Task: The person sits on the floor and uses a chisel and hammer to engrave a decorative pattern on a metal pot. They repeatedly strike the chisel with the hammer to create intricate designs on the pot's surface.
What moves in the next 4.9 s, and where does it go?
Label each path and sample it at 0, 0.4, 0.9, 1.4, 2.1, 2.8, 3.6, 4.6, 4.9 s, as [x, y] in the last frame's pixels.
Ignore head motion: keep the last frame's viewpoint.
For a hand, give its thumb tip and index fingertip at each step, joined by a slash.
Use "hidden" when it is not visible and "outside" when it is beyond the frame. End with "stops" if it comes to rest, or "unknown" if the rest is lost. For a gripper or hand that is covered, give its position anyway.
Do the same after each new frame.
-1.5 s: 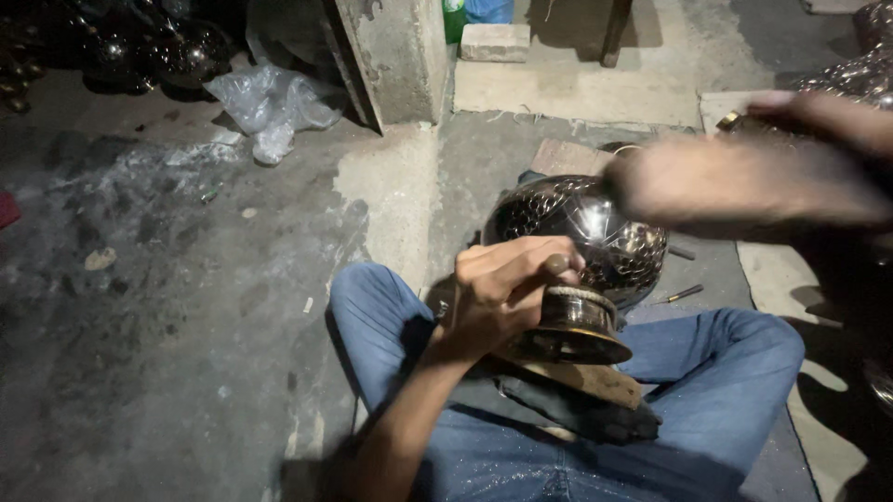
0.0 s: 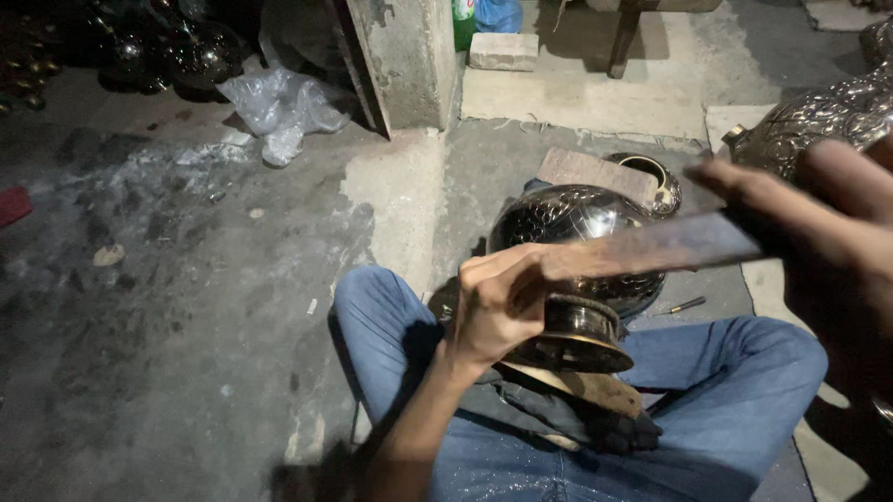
metal engraving chisel: [530, 282] [550, 275] [573, 268] [415, 263] [412, 299] [393, 307] [437, 330] [416, 282] [485, 203]
flat wooden mallet stick: [677, 244] [677, 255] [845, 211] [748, 263] [785, 386] [733, 356] [659, 378] [828, 365] [788, 336]
left hand: [568, 285]/[568, 289] [555, 264]/[574, 264] [558, 277]/[576, 259] [439, 263]/[435, 255] [417, 302]/[416, 297] [409, 307]/[402, 303] [455, 334]/[448, 326] [437, 293]/[427, 282] [513, 223]/[504, 205]
right hand: [756, 214]/[724, 152] [756, 257]/[702, 177] [766, 256]/[750, 178] [776, 301]/[750, 196] [743, 416]/[789, 410] [679, 376]/[691, 379] [618, 376]/[638, 360] [765, 367]/[790, 382] [727, 343]/[749, 355]

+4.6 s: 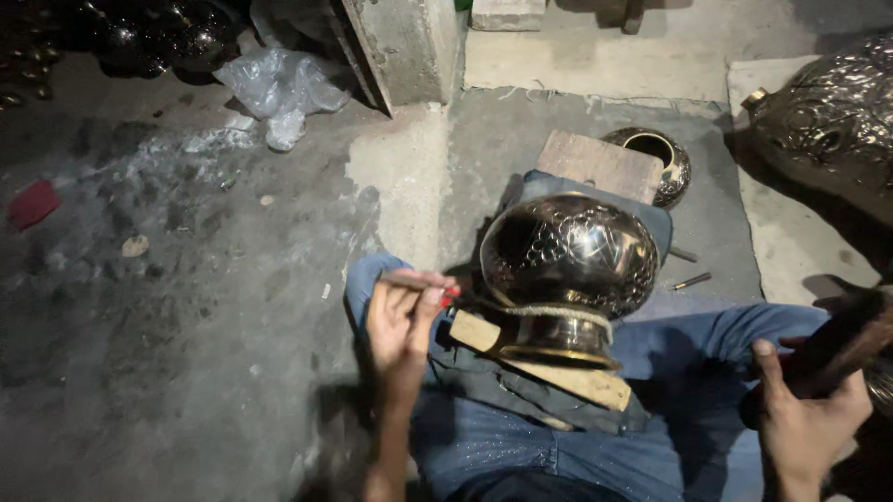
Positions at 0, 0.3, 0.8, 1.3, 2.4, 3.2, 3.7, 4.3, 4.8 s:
metal engraving chisel: [416, 283] [475, 217] [588, 179] [616, 177] [599, 178] [639, 194] [693, 245] [693, 263] [584, 178]
flat wooden mallet stick: [826, 351] [791, 319] [694, 302] [760, 121] [643, 45] [721, 182] [833, 248] [805, 338] [847, 270]
dark engraved metal pot: [569, 269] [569, 269] [584, 275] [586, 272] [586, 248] stops
left hand: [436, 293]/[427, 281] [502, 236]/[494, 218] [608, 211]/[604, 185] [615, 201]/[610, 175] [612, 194]/[599, 191] [628, 211]/[642, 177] [643, 247]/[704, 230] [697, 248]/[690, 285] [605, 202]/[602, 173]
right hand: [763, 352]/[787, 366] [729, 324]/[751, 336] [669, 326]/[692, 330] [752, 180]/[785, 128] [681, 122]/[640, 39] [748, 200]/[716, 133] [767, 276]/[824, 202] [743, 336]/[803, 307] [759, 281]/[827, 260]

